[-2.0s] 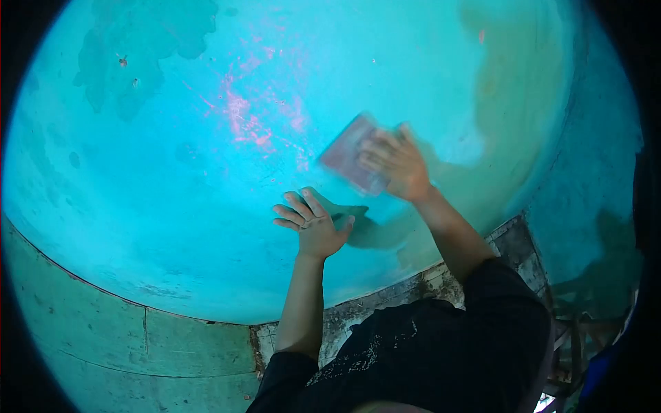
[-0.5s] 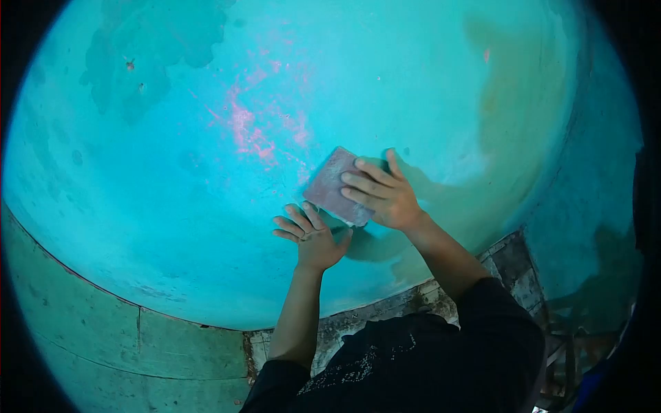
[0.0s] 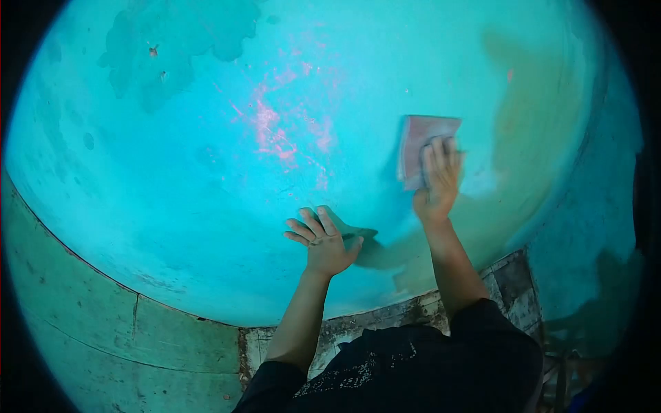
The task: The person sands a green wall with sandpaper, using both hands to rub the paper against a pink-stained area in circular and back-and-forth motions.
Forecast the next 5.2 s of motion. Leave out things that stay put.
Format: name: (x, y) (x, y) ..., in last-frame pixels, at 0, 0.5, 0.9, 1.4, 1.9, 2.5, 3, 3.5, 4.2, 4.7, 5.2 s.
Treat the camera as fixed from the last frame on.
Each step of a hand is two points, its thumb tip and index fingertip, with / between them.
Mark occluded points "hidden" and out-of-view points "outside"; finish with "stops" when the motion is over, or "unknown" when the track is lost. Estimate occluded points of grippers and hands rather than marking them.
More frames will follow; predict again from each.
folded reddish-brown sandpaper pad: (427, 151) (380, 176) (429, 147) (368, 195) (379, 174) (395, 178) (421, 162) (369, 193) (369, 189) (440, 137) (417, 152)
right hand: (411, 179)/(403, 162) (393, 198)/(382, 180) (386, 198)/(368, 189) (397, 197)/(381, 186) (413, 175)/(415, 153) (414, 185)/(414, 166) (414, 184)/(409, 166) (406, 192)/(396, 176) (401, 194)/(383, 181) (424, 165)/(422, 144) (420, 164)/(416, 146)

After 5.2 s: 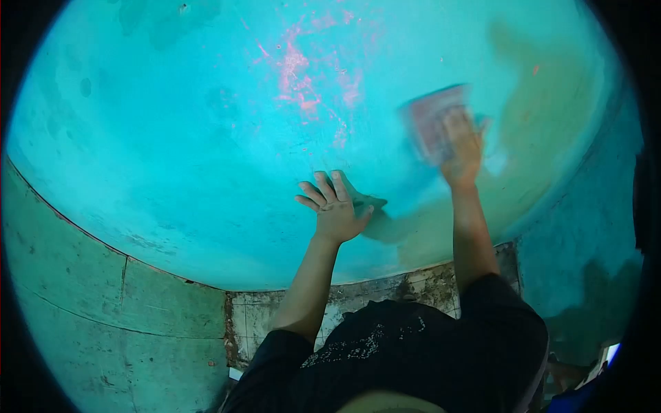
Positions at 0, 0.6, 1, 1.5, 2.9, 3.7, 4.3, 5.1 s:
folded reddish-brown sandpaper pad: (439, 124) (383, 153) (420, 109) (352, 132) (396, 139) (431, 118) (469, 96) (392, 130)
right hand: (440, 137)/(440, 118) (429, 144)/(430, 123) (423, 133)/(415, 112) (400, 121)/(381, 106) (427, 144)/(422, 125) (420, 149)/(408, 123) (434, 130)/(427, 107) (434, 140)/(423, 115)

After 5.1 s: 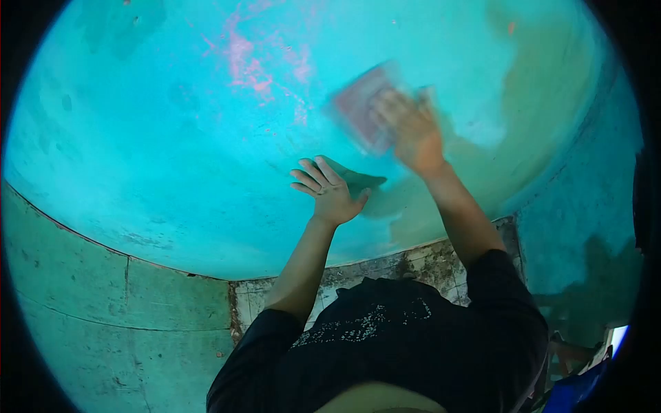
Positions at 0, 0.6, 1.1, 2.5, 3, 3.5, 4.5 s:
folded reddish-brown sandpaper pad: (370, 106) (391, 129) (359, 146) (311, 103) (215, 91) (321, 117) (244, 97)
left hand: (367, 190)/(317, 159) (412, 178)/(383, 138) (407, 160)/(367, 129) (297, 127)/(300, 91) (271, 119)/(264, 81) (301, 141)/(310, 99) (295, 112)/(269, 77)
right hand: (415, 114)/(401, 89) (418, 146)/(412, 119) (397, 160)/(381, 138) (371, 118)/(366, 115) (383, 119)/(376, 117) (391, 131)/(383, 129) (399, 137)/(392, 130)

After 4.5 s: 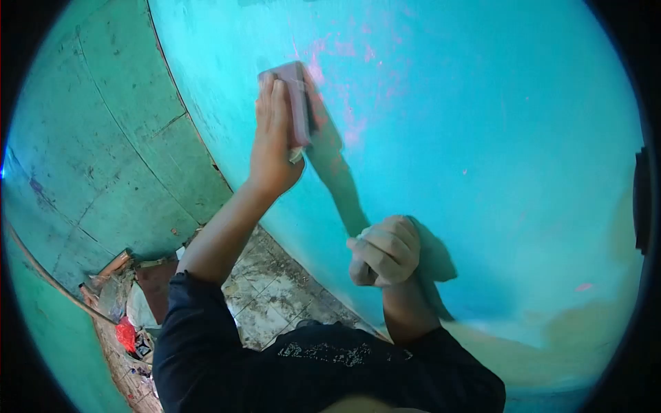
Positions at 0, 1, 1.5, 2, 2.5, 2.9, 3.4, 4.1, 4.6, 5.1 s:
folded reddish-brown sandpaper pad: (286, 105) (343, 181) (314, 149) (332, 158) (327, 136) (336, 172) (291, 99) (321, 183) (300, 110) (317, 134)
left hand: (323, 149)/(314, 107) (324, 195)/(342, 167) (315, 176)/(318, 139) (319, 171)/(340, 148) (314, 158)/(328, 130) (315, 175)/(337, 160) (304, 139)/(312, 111) (305, 172)/(327, 165) (291, 137)/(302, 118) (299, 155)/(315, 145)
right hand: (358, 250)/(353, 240) (353, 243)/(348, 233) (340, 229)/(333, 224) (301, 40)/(287, 39) (330, 84)/(316, 79) (324, 86)/(311, 81) (331, 90)/(316, 87) (320, 89)/(306, 87) (312, 90)/(303, 90) (317, 97)/(306, 95)

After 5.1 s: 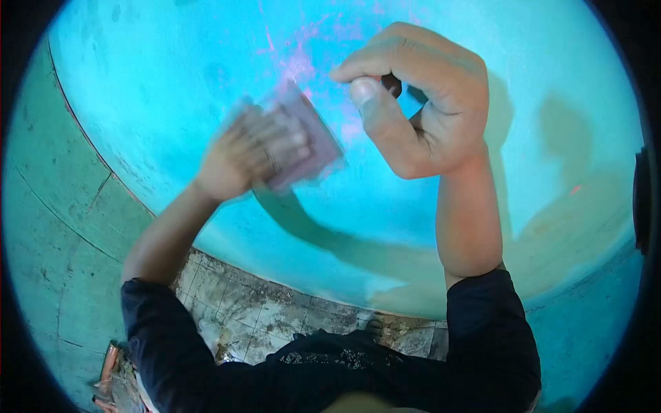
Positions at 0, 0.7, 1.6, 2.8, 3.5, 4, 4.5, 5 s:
folded reddish-brown sandpaper pad: (294, 137) (264, 99) (294, 122) (319, 167) (290, 91) (322, 194) (307, 144) (307, 136)
left hand: (278, 168)/(299, 149) (270, 146)/(285, 118) (283, 159)/(306, 138) (294, 185)/(319, 169) (285, 144)/(305, 110) (298, 188)/(325, 172) (289, 181)/(306, 148) (291, 158)/(305, 137)

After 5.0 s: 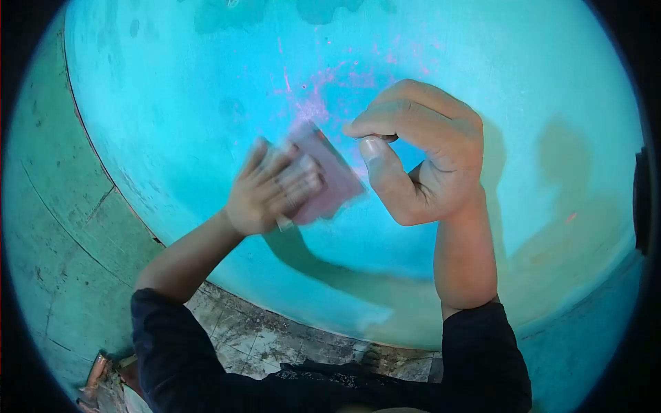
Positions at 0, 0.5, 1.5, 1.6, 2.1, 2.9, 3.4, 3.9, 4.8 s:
folded reddish-brown sandpaper pad: (315, 174) (318, 203) (338, 204) (310, 138) (315, 164) (341, 223) (275, 126) (324, 222) (320, 183)
left hand: (299, 195)/(314, 175) (294, 210)/(320, 194) (307, 207)/(334, 192) (292, 170)/(309, 142) (297, 200)/(319, 177) (314, 227)/(342, 222) (287, 151)/(276, 119) (299, 237)/(322, 219) (301, 211)/(318, 190)
right hand: (380, 134)/(361, 128) (389, 124)/(370, 106) unknown

